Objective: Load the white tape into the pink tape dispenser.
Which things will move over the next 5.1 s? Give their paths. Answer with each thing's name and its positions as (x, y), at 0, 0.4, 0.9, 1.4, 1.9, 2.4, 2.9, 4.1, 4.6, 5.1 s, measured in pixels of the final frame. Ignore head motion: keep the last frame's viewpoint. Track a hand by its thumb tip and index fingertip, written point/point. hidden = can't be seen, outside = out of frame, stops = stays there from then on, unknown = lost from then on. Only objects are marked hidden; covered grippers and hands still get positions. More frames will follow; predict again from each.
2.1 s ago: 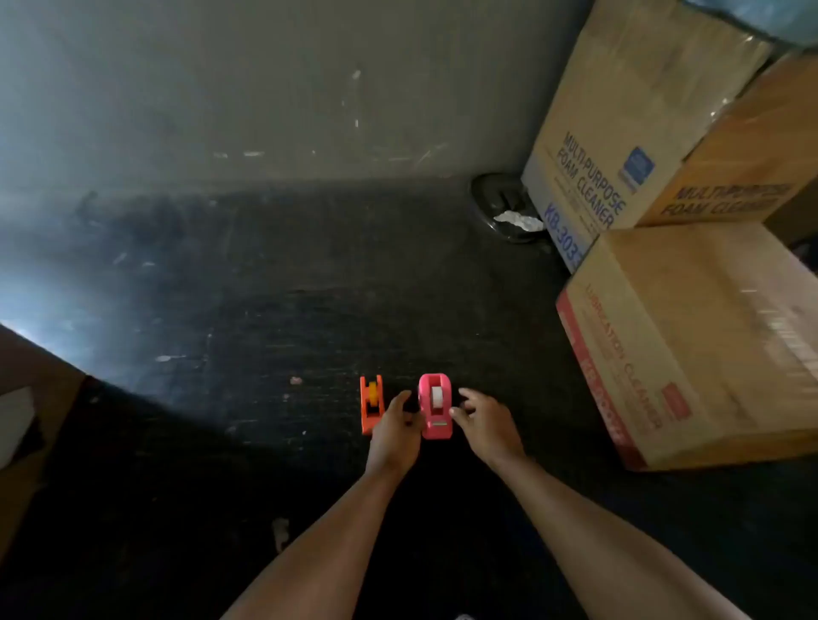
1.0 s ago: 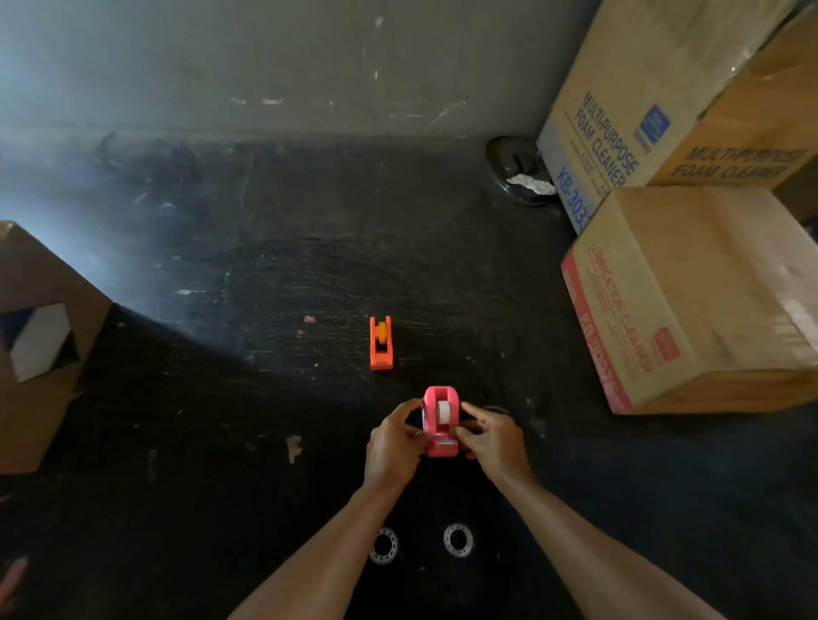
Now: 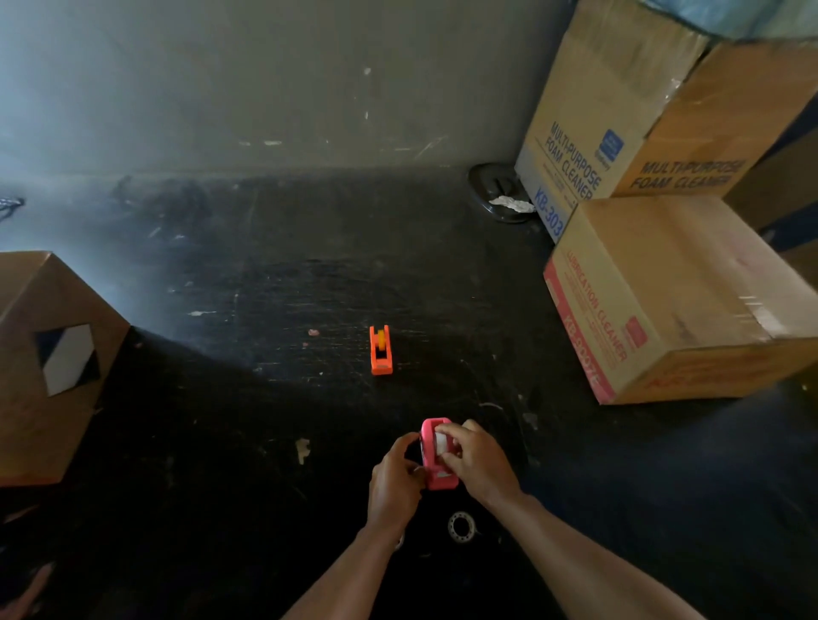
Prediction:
thin white tape roll: (442, 444) (444, 452) (451, 471) (497, 489) (502, 502) stops
white tape roll: (461, 527) (461, 527) (461, 527) (461, 527) (461, 527) (461, 527) (462, 509) (454, 481) (446, 450) (443, 441)
clear plastic tape spindle: hidden hidden (435, 475) (435, 488) (431, 499) (438, 509) (452, 512) hidden hidden hidden
left hand: (421, 466)/(416, 432) (426, 460)/(435, 449) (434, 471)/(442, 472) (422, 489)/(425, 485) (419, 499)/(422, 494) (425, 506)/(428, 502) (441, 510)/(445, 507) (440, 485)/(448, 479) (433, 451)/(438, 450) (432, 443)/(434, 436)
right hand: (441, 451)/(435, 420) (446, 464)/(437, 438) (451, 483)/(447, 448) (495, 497)/(491, 479) (497, 509)/(495, 473) (461, 552)/(470, 503) (459, 534)/(463, 500) (456, 502)/(450, 462) (447, 465)/(452, 427) (456, 454)/(450, 423)

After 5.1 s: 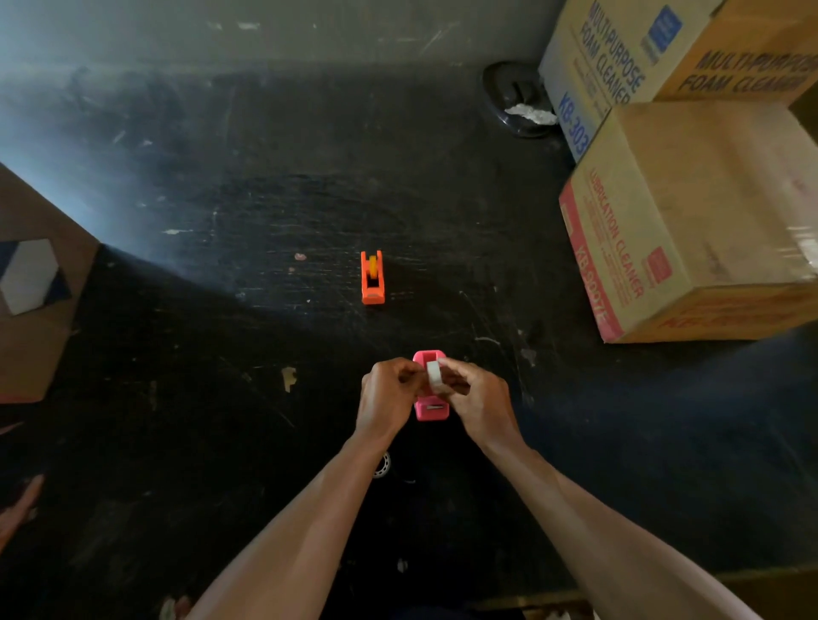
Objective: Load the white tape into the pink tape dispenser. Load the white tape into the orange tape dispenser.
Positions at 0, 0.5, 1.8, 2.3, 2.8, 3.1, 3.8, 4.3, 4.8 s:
pink tape dispenser: (431, 386) (431, 386) (431, 385) (431, 385) (431, 386) (431, 385) (431, 368) (440, 284) (439, 284)
white tape roll: (435, 375) (433, 374) (432, 376) (433, 377) (433, 378) (434, 378) (435, 363) (442, 278) (441, 275)
left hand: (423, 377)/(426, 370) (421, 376)/(425, 370) (411, 380)/(426, 360) (408, 379)/(423, 359) (409, 378)/(422, 358) (407, 379)/(422, 355) (381, 348)/(342, 314) stops
right hand: (447, 389)/(443, 357) (441, 385)/(440, 357) (446, 394)/(441, 383) (443, 420)/(432, 406) (440, 435)/(438, 405) (440, 426)/(437, 399) (413, 388)/(448, 374) (421, 299)/(454, 290) (417, 302)/(466, 285)

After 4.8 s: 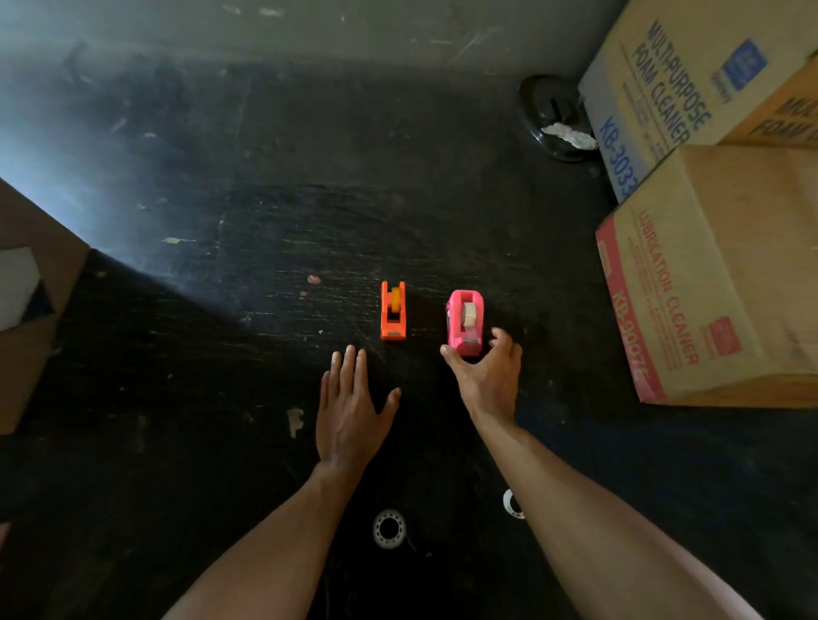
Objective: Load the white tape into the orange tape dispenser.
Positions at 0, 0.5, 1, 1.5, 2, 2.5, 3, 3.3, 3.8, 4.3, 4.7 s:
orange tape dispenser body: (392, 311) (392, 311) (394, 316) (413, 411) (443, 466) (452, 482) (453, 493) (452, 502) (484, 503) (485, 497) (484, 525)
orange dispenser side panel: (383, 311) (383, 311) (384, 316) (399, 408) (391, 455) (353, 457) stops
yellow tape roll: (395, 299) (395, 299) (395, 303) (413, 396) (441, 452) (452, 469) (452, 483) (450, 490) (415, 465) (415, 461) (415, 470)
left hand: (394, 387)/(357, 348) (369, 304)/(357, 288) (379, 310)/(379, 292) (397, 407)/(397, 386) (386, 458)/(383, 435) (362, 462)/(369, 450) (420, 493)/(401, 450) (451, 501)/(446, 461) (426, 474)/(413, 434) (419, 469)/(399, 426) (399, 533)/(380, 479)
right hand: (443, 346)/(496, 328) (410, 330)/(425, 309) (403, 314)/(405, 308) (422, 412)/(413, 399) (448, 471)/(440, 454) (461, 486)/(457, 468) (466, 498)/(459, 479) (469, 507)/(458, 491) (489, 506)/(491, 488) (491, 502)/(494, 483) (496, 532)/(496, 507)

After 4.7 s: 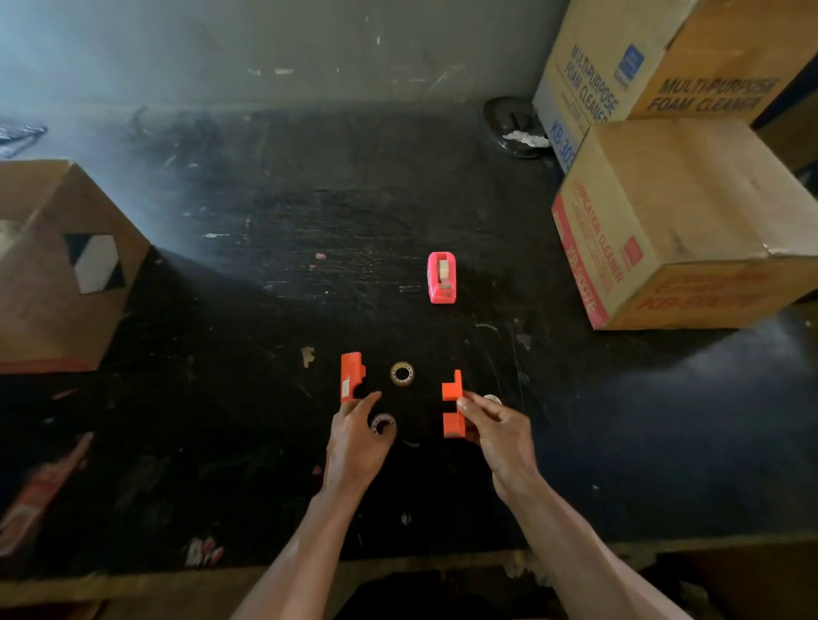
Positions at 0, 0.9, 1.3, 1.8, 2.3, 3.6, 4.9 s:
orange tape dispenser body: (455, 405) (441, 414) (444, 403) (434, 397) (442, 381) (435, 405) (424, 403)
orange dispenser side panel: (350, 380) (350, 380) (350, 380) (350, 380) (351, 372) (412, 400) (413, 401)
white tape roll: (382, 426) (422, 394) (426, 383) (428, 375) (441, 365) (432, 388) (425, 387)
left hand: (391, 423)/(374, 386) (427, 411)/(417, 384) (428, 403)/(424, 375) (428, 391)/(426, 363) (362, 377)/(347, 355) (412, 410)/(402, 375) (408, 415)/(406, 385)
right hand: (461, 401)/(464, 391) (450, 411)/(444, 403) (452, 400)/(443, 391) (443, 393)/(433, 386) (449, 376)/(449, 370) (444, 403)/(437, 396) (438, 400)/(428, 396)

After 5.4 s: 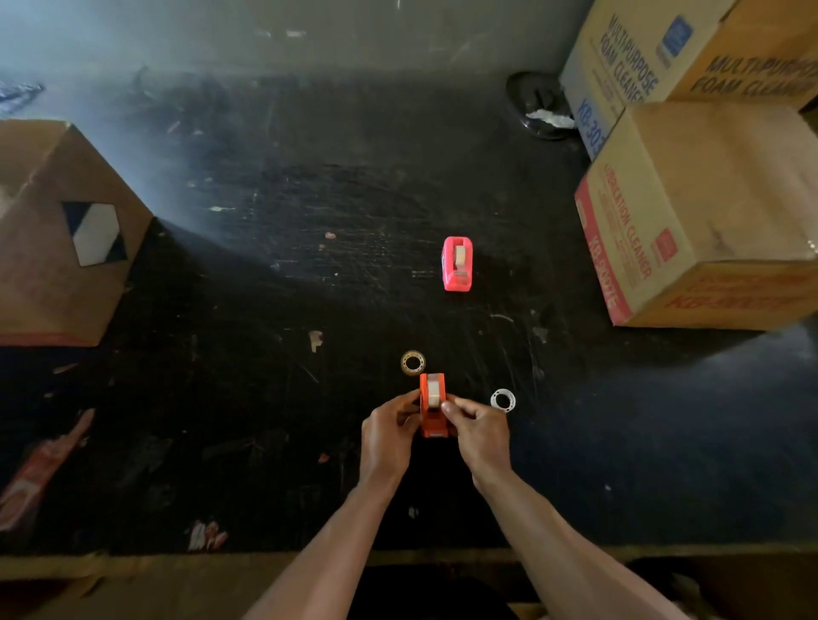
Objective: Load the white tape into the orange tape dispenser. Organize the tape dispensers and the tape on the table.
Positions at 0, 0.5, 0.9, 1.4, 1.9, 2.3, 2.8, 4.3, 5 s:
orange tape dispenser body: (435, 407) (435, 404) (436, 402) (435, 402) (435, 402) (434, 402) (435, 402) (434, 400) (436, 297)
orange dispenser side panel: (424, 405) (425, 404) (425, 401) (424, 402) (425, 402) (423, 402) (425, 402) (425, 399) (426, 295)
white tape roll: (433, 392) (434, 389) (434, 387) (434, 388) (434, 388) (436, 389) (436, 389) (436, 386) (438, 286)
left hand: (416, 416)/(417, 387) (422, 395)/(421, 371) (428, 392)/(429, 370) (426, 390)/(430, 368) (422, 385)/(433, 370) (420, 386)/(432, 371) (419, 386)/(432, 370) (387, 344)/(373, 317) (386, 344)/(374, 316)
right hand: (444, 404)/(445, 394) (447, 401)/(445, 389) (441, 383)/(441, 374) (434, 376)/(430, 372) (437, 383)/(434, 379) (442, 411)/(439, 402) (444, 437)/(439, 427) (409, 418)/(453, 399) (423, 310)/(442, 307)

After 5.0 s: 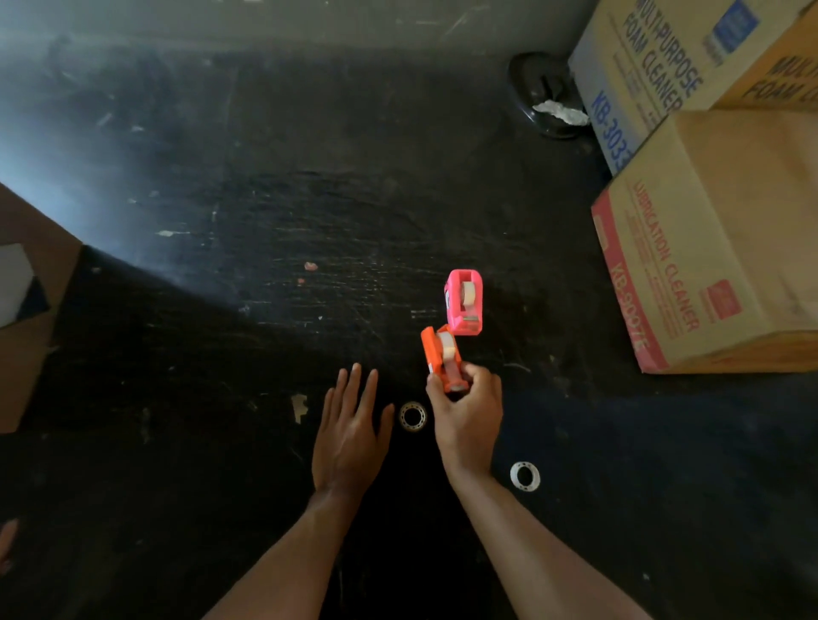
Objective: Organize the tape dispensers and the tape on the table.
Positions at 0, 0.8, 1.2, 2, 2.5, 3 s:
orange tape dispenser body: (445, 359) (416, 303) stops
orange dispenser side panel: (433, 357) (406, 303) stops
thin white tape roll: (525, 476) (525, 476) (525, 476) (525, 476) (494, 418) (464, 368)
white tape roll: (447, 345) (417, 292) stops
yellow tape roll: (412, 415) (412, 415) (412, 415) (412, 415) (412, 396) (417, 368)
left hand: (385, 410)/(369, 374) (386, 415)/(367, 376) (388, 410)/(358, 369) (421, 461)/(381, 412) (423, 408)/(404, 375) (428, 376)/(410, 348)
right hand: (431, 377)/(453, 370) (396, 319)/(436, 309) (423, 377)/(469, 348) (518, 498)/(546, 454) (487, 433)/(500, 413) (457, 379)/(474, 361)

